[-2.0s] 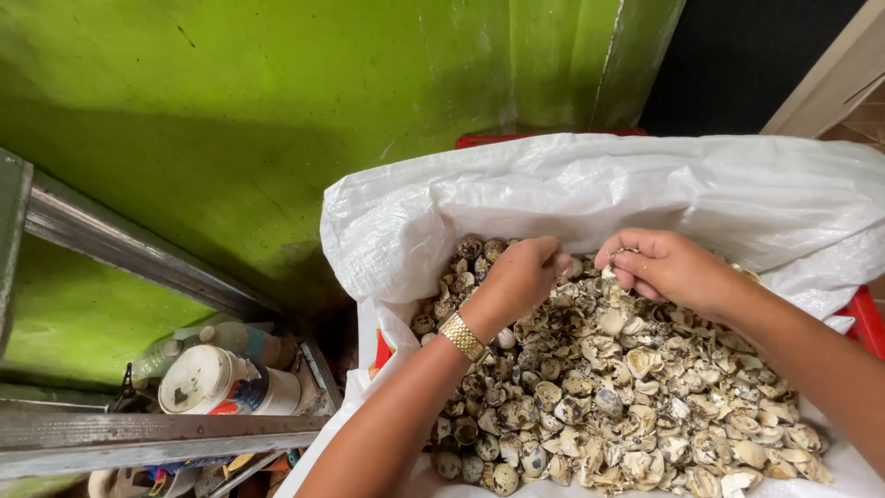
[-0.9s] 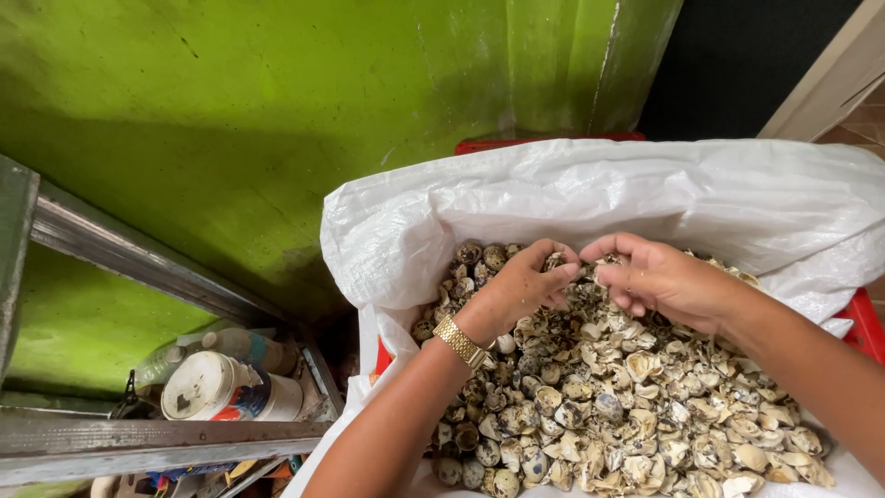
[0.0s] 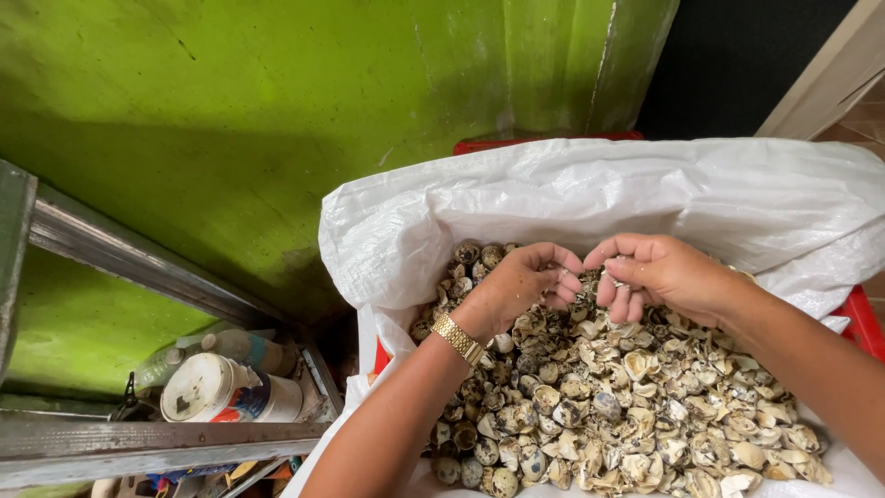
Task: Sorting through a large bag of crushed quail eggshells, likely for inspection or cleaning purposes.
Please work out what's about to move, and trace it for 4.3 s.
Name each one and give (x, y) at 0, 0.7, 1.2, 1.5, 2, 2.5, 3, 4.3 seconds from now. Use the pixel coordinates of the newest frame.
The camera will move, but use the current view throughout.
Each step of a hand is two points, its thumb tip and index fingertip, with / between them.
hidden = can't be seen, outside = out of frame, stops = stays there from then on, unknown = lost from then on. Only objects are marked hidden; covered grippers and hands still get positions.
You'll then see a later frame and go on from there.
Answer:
handful of crushed quail eggshells: (603, 278) (602, 260) (600, 262) (601, 276) (599, 284) (587, 258) (594, 269) (553, 283)
left hand: (561, 271)/(579, 270) (572, 267)/(585, 262) (566, 247)/(570, 272) (555, 273)/(577, 274) (566, 259)/(581, 266) (573, 268)/(579, 276) (586, 265)/(553, 297) (560, 236)/(580, 284)
right hand: (606, 267)/(586, 274) (603, 266)/(585, 268) (599, 254)/(627, 287) (605, 263)/(603, 288) (601, 267)/(599, 288) (608, 269)/(584, 258) (603, 265)/(603, 287) (595, 279)/(595, 291)

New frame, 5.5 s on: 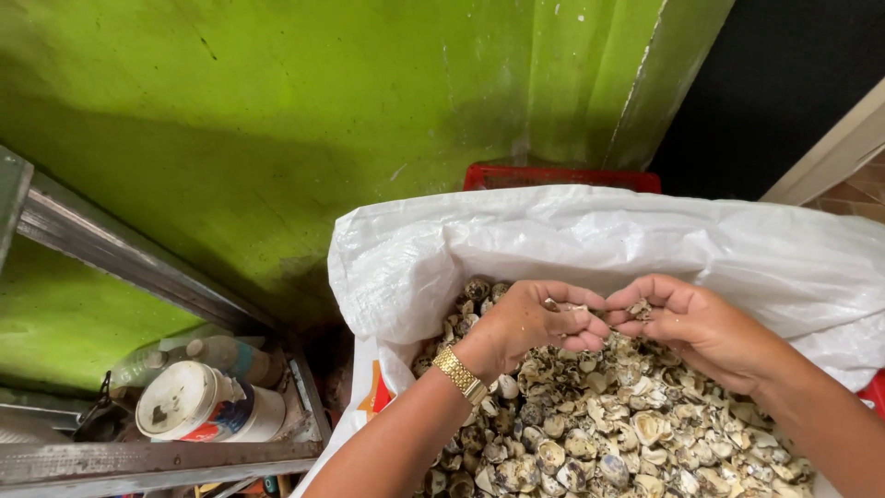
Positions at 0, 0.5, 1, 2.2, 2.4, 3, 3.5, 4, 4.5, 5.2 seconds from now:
handful of crushed quail eggshells: (608, 310) (626, 323) hidden hidden hidden hidden hidden hidden hidden hidden
left hand: (589, 319)/(604, 308) (585, 287)/(580, 333) (579, 302)/(583, 323) (620, 339)/(615, 317) (622, 346)/(612, 315) (605, 310)/(594, 321) (625, 320)/(602, 326) (622, 315)/(629, 310) (599, 314)/(611, 315) (605, 308)/(605, 328)
right hand: (640, 331)/(613, 307) (625, 315)/(633, 350) (614, 333)/(583, 313) (603, 308)/(588, 317) (606, 306)/(592, 321) (618, 305)/(607, 319) (614, 306)/(588, 327) (612, 302)/(612, 320) (615, 306)/(613, 310) (614, 315)/(610, 324)

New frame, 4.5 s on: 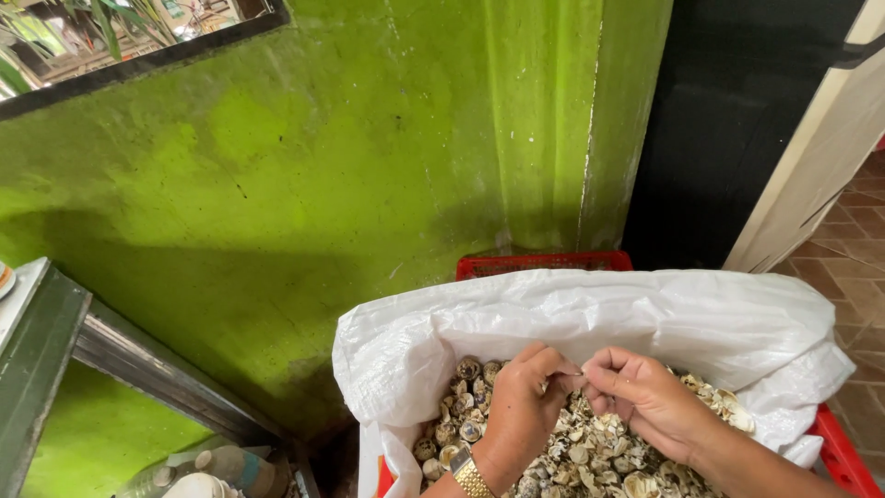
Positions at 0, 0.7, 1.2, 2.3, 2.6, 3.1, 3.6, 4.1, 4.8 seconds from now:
handful of crushed quail eggshells: hidden hidden hidden hidden hidden hidden hidden (562, 384) (586, 380)
left hand: (570, 381)/(577, 381) (576, 376)/(578, 395) (583, 394)/(584, 387) (577, 389)/(541, 410) (571, 392)/(541, 409) (568, 375)/(537, 399) (550, 405)/(557, 404) (563, 403)/(568, 348) (596, 395)/(588, 371)
right hand: (587, 375)/(586, 379) (588, 383)/(586, 392) (585, 382)/(590, 394) (584, 393)/(605, 414) (587, 399)/(631, 415) (591, 418)/(568, 395) (617, 496)/outside (595, 386)/(581, 373) (588, 376)/(580, 381)

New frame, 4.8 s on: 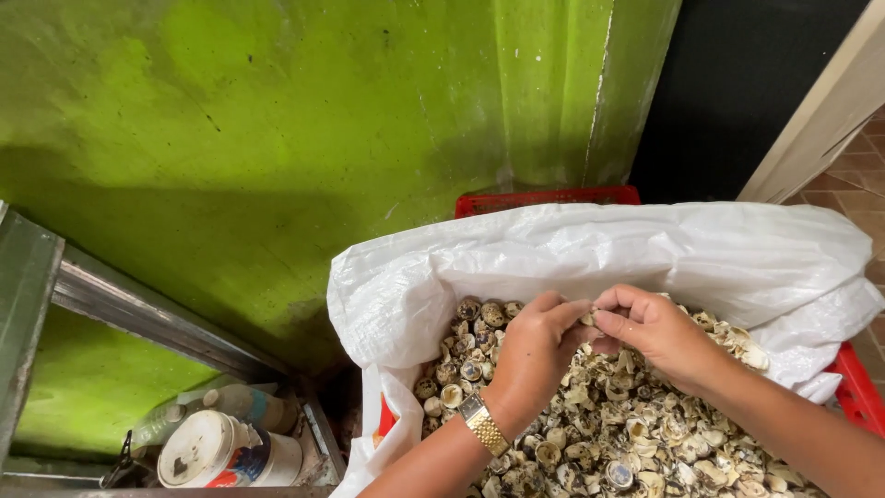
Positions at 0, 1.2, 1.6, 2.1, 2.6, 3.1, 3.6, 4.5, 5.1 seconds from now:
left hand: (600, 334)/(592, 310) (572, 309)/(576, 310) (575, 309)/(581, 309) (570, 308)/(582, 332) (583, 322)/(591, 346) (572, 307)/(584, 350) (580, 305)/(587, 345) (584, 304)/(591, 334) (572, 316)/(585, 322)
right hand: (591, 314)/(582, 319) (592, 323)/(580, 322) (595, 323)/(588, 313) (581, 337)/(574, 316) (589, 321)/(602, 334) (586, 328)/(575, 307) (597, 317)/(587, 325) (595, 324)/(579, 325) (603, 315)/(579, 308)

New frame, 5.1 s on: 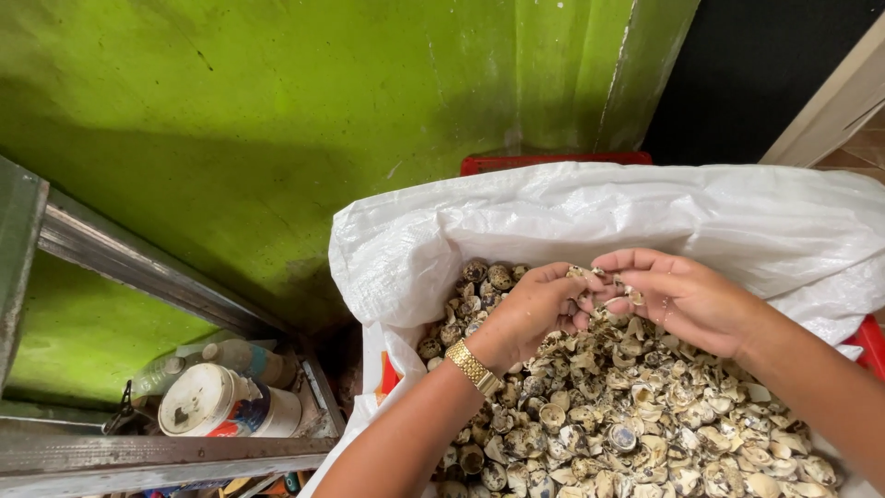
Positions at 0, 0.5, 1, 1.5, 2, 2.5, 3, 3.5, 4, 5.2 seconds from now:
handful of crushed quail eggshells: (595, 281) (568, 279) (582, 284) (600, 290) (585, 294) hidden hidden hidden hidden hidden
left hand: (589, 280)/(603, 287) (556, 246)/(591, 277) (568, 256)/(597, 282) (581, 283)/(592, 281) (583, 273)/(588, 290) (575, 270)/(586, 290) (552, 273)/(574, 279) (575, 278)/(589, 297) (576, 291)/(576, 295) (593, 339)/(599, 291)
right hand: (622, 281)/(595, 272) (617, 292)/(594, 282) (629, 268)/(597, 266) (617, 295)/(596, 281) (610, 303)/(582, 284) (619, 283)/(608, 291) (623, 279)/(605, 281) (617, 299)/(598, 293) (614, 304)/(589, 293) (603, 305)/(601, 313)

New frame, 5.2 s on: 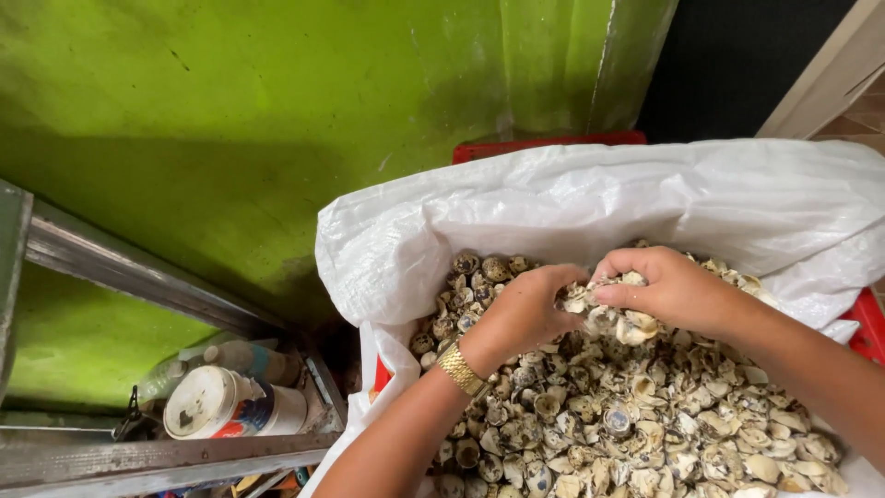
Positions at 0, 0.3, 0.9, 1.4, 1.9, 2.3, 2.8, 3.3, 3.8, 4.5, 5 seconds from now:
handful of crushed quail eggshells: (608, 304) (622, 296) (601, 273) (591, 264) (611, 270) (602, 275) (598, 278) (635, 271) (640, 284) (627, 280) (622, 274)
left hand: (586, 326)/(591, 277) (616, 309)/(607, 274) (579, 270)/(584, 263) (569, 272)/(574, 250) (575, 259)/(588, 265) (561, 264)/(579, 246) (564, 268)/(580, 267) (564, 259)/(588, 273) (572, 265)/(593, 278) (568, 265)/(580, 278) (569, 267)/(580, 261)
right hand: (594, 291)/(594, 299) (595, 256)/(586, 274) (601, 272)/(587, 247) (617, 261)/(592, 243) (621, 240)/(601, 251) (613, 274)/(588, 268) (612, 273)/(585, 270) (623, 240)/(624, 284) (617, 251)/(610, 275) (607, 271)/(593, 288) (613, 267)/(588, 263)

